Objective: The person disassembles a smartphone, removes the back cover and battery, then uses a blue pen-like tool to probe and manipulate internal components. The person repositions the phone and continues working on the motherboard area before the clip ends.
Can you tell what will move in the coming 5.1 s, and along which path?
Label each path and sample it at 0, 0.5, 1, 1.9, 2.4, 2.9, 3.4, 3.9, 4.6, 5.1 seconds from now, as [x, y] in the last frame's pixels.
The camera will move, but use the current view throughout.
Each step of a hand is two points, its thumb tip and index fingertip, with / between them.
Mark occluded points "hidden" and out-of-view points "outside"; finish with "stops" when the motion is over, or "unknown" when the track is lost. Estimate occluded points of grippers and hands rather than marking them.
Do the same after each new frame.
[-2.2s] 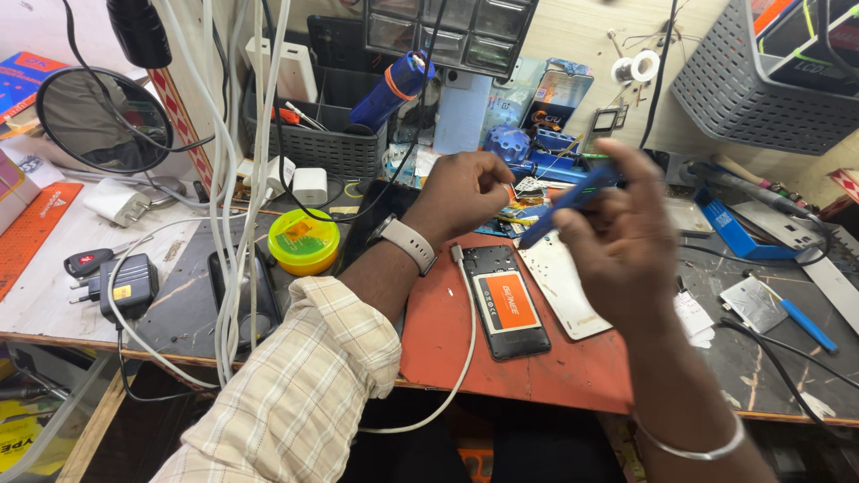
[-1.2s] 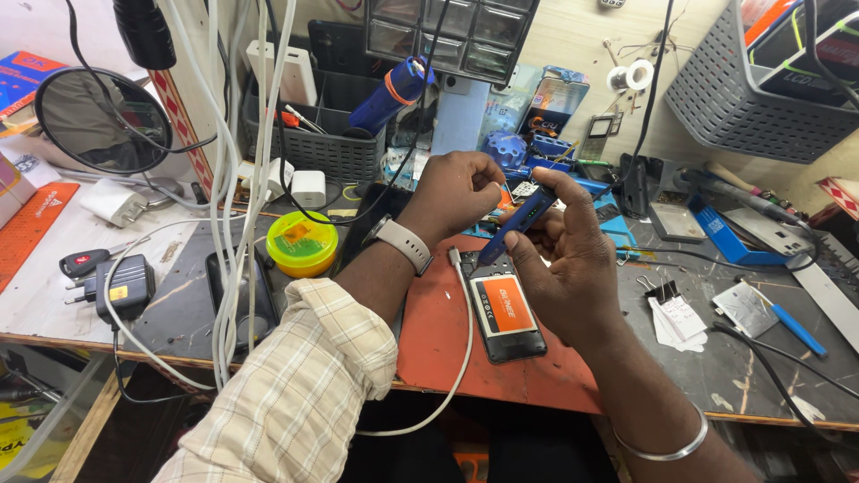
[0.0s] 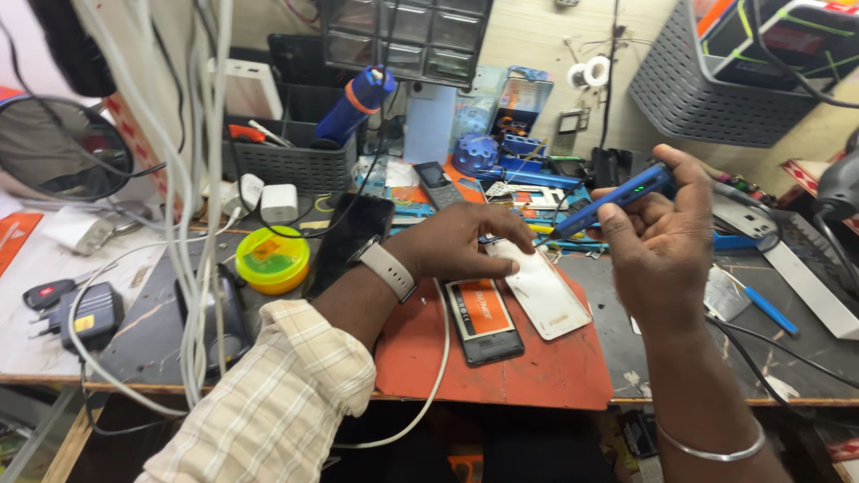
blue pen-like electric screwdriver: [611, 201] [671, 215] [605, 273] [630, 293] stops
black smartphone with orange battery: [481, 309] [481, 309] [481, 309] [491, 296] [502, 184] [506, 187] [509, 192] [510, 194] [507, 200] [506, 204]
left hand: [514, 271]/[528, 254] [509, 251]/[525, 228] [471, 210]/[461, 212] [489, 258]/[489, 229] [489, 198]/[490, 182] [491, 211]/[495, 189] [492, 214]/[500, 193] [495, 217]/[501, 198] [495, 217]/[504, 199] [488, 221]/[499, 201]
right hand: [608, 209]/[660, 152] [660, 217]/[709, 164] [574, 290]/[597, 238] [495, 358]/[523, 307] [543, 184]/[556, 157] [542, 188]/[564, 169] [544, 193]/[564, 180] [542, 193]/[566, 175] [540, 203]/[557, 195] [536, 210]/[567, 204]

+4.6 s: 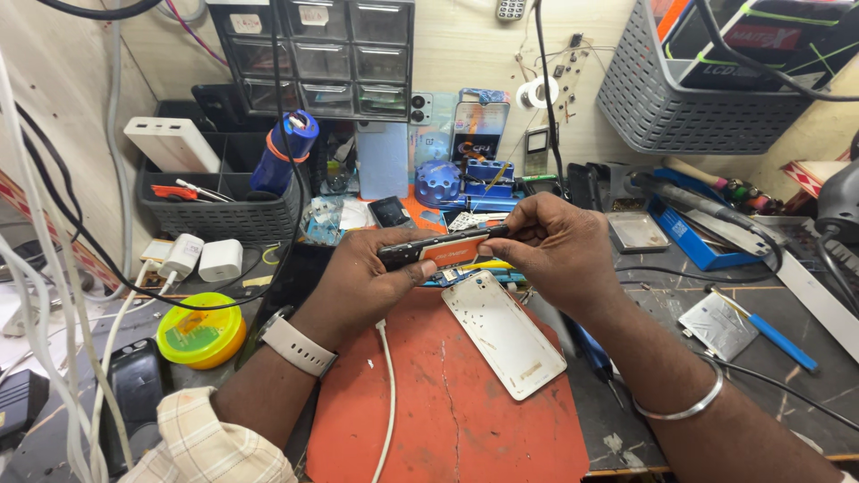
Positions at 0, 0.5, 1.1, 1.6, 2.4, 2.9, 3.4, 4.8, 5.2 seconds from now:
black smartphone with orange battery: [447, 248] [447, 251] [446, 250] [446, 246] [448, 245] [449, 243] [454, 249] [429, 280] [427, 282]
left hand: [434, 268]/[446, 245] [431, 271]/[443, 246] [430, 269]/[442, 244] [433, 267]/[441, 242] [437, 267]/[446, 242] [438, 262]/[444, 235] [429, 240]/[449, 242] [433, 242]/[461, 264] [433, 242]/[460, 266]
right hand: [488, 245]/[507, 235] [485, 254]/[518, 244] [484, 256]/[524, 246] [486, 244]/[509, 230] [485, 242]/[532, 254] [483, 246]/[512, 217] [487, 243]/[522, 232] [463, 276]/[484, 255] [465, 279]/[479, 261]

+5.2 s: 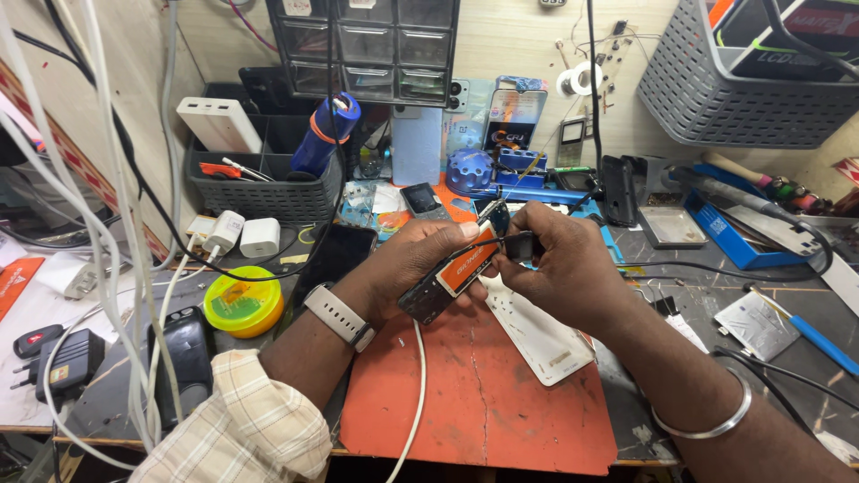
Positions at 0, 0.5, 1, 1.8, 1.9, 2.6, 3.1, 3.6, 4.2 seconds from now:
black smartphone with orange battery: [459, 264] [457, 268] [455, 264] [465, 211] [469, 213] [471, 220] [465, 228] [484, 239] [490, 235]
left hand: [469, 223]/[493, 249] [468, 231]/[484, 259] [447, 201]/[485, 254] [477, 256]/[472, 177] [480, 258]/[472, 181] [478, 251]/[475, 195] [468, 250]/[482, 201] [488, 249]/[506, 238] [494, 248]/[500, 243]
right hand: [498, 261]/[513, 244] [502, 272]/[510, 251] [501, 280]/[507, 247] [484, 283]/[496, 234] [480, 283]/[489, 251] [494, 264]/[496, 256] [491, 270]/[499, 253] [510, 235]/[511, 222] [514, 238]/[528, 226]

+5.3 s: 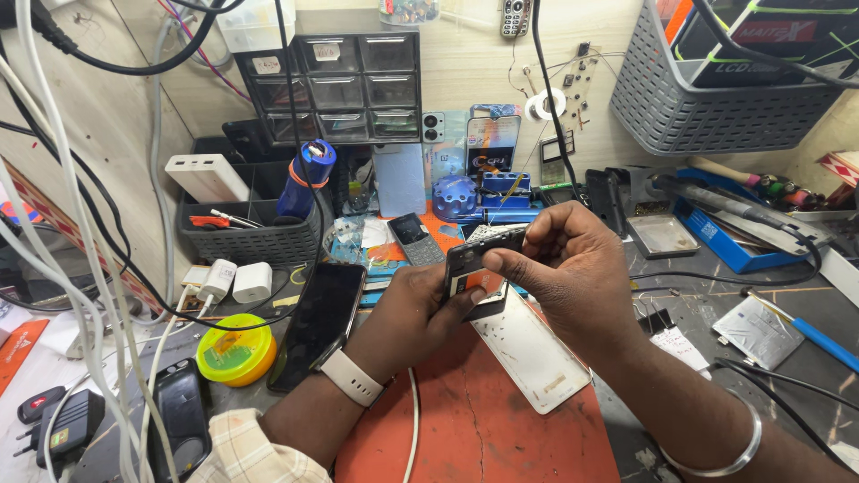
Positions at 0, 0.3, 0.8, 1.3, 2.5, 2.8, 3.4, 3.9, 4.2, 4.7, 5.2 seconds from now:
black smartphone with orange battery: [479, 272] [483, 272] [483, 269] [486, 268] [482, 275] [470, 288] [460, 293] [462, 294] [461, 297] [465, 301] [425, 263]
left hand: [481, 295]/[470, 291] [486, 289]/[486, 277] [486, 288]/[483, 280] [485, 285]/[486, 273] [487, 288]/[490, 280] [432, 241]/[496, 260] [438, 255]/[480, 290] [435, 250]/[489, 277] [436, 250]/[489, 285] [436, 244]/[493, 276] [360, 213]/[444, 231]
right hand: [499, 259]/[530, 241] [504, 259]/[534, 241] [507, 257]/[533, 250] [491, 266]/[529, 246] [500, 252]/[509, 241] [495, 254]/[502, 238] [492, 264]/[498, 249] [492, 267]/[500, 257] [495, 270]/[505, 261] [498, 263]/[496, 252] [425, 356]/[445, 296]

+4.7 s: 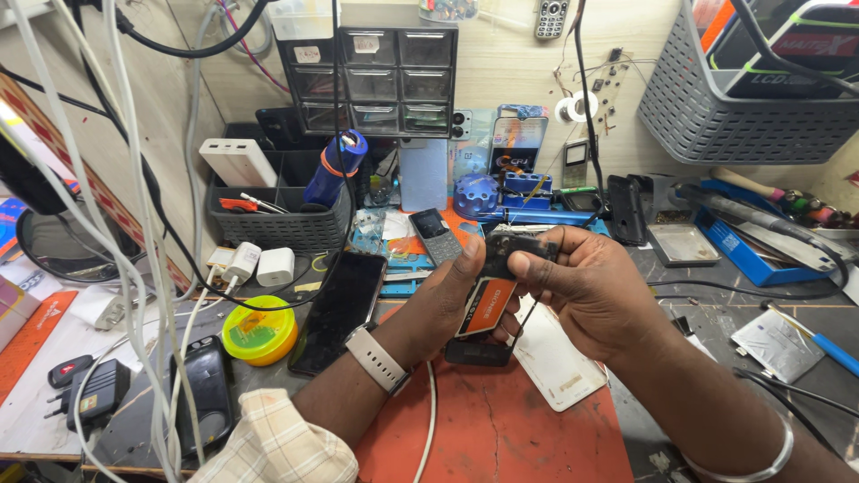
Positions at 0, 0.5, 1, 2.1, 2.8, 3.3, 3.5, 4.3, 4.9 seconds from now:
blue pen-like electric screwdriver: hidden [628, 327] [628, 327] [628, 327] [610, 273] [528, 239] [528, 242] [515, 253] [522, 250]
black smartphone with orange battery: [490, 298] [453, 258] [469, 239] [459, 229] [484, 249] [479, 247] [479, 247] stops
left hand: [465, 240]/[517, 275] [390, 206]/[471, 228] [480, 252]/[479, 229] [448, 242]/[475, 214] [470, 288]/[490, 214] [471, 288]/[481, 209] [469, 289]/[484, 209] [470, 289]/[476, 203] [470, 272]/[472, 194]
right hand: [526, 262]/[523, 252] [450, 349]/[472, 291] [498, 288]/[493, 268] [574, 244]/[602, 241] [600, 265]/[605, 261] [538, 249]/[569, 210] [541, 253]/[570, 213] [522, 266]/[550, 231] [530, 261]/[561, 227]

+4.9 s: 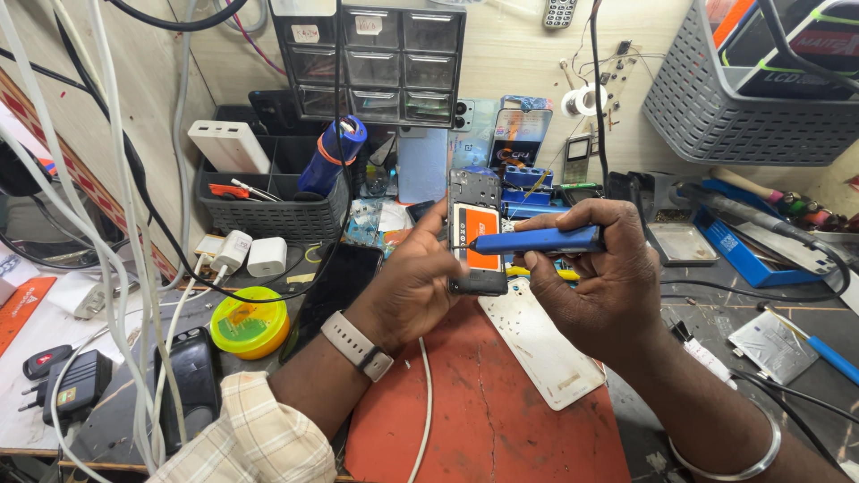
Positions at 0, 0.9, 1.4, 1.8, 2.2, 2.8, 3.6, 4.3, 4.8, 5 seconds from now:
blue pen-like electric screwdriver: [536, 241] [538, 243] [540, 245] [535, 250] [586, 227] [592, 233] [612, 209] [543, 229] [562, 220] [560, 255]
black smartphone with orange battery: [476, 235] [474, 243] [473, 246] [466, 251] [448, 250] [483, 286] [479, 282] [460, 244] [465, 247] [459, 241]
left hand: [471, 265]/[474, 186] [366, 192]/[475, 182] [376, 195]/[478, 193] [384, 189]/[488, 194] [409, 187]/[477, 218] [438, 204]/[528, 252] [439, 202]/[521, 249] [429, 208]/[468, 227] [434, 211]/[472, 223] [432, 211]/[463, 216]
right hand: [533, 256]/[566, 222] [530, 260]/[562, 223] [530, 261]/[560, 225] [526, 264]/[555, 228] [573, 235]/[611, 189] [580, 238]/[606, 181] [605, 217]/[641, 146] [554, 239]/[585, 196] [575, 224]/[606, 183] [577, 223]/[557, 188]

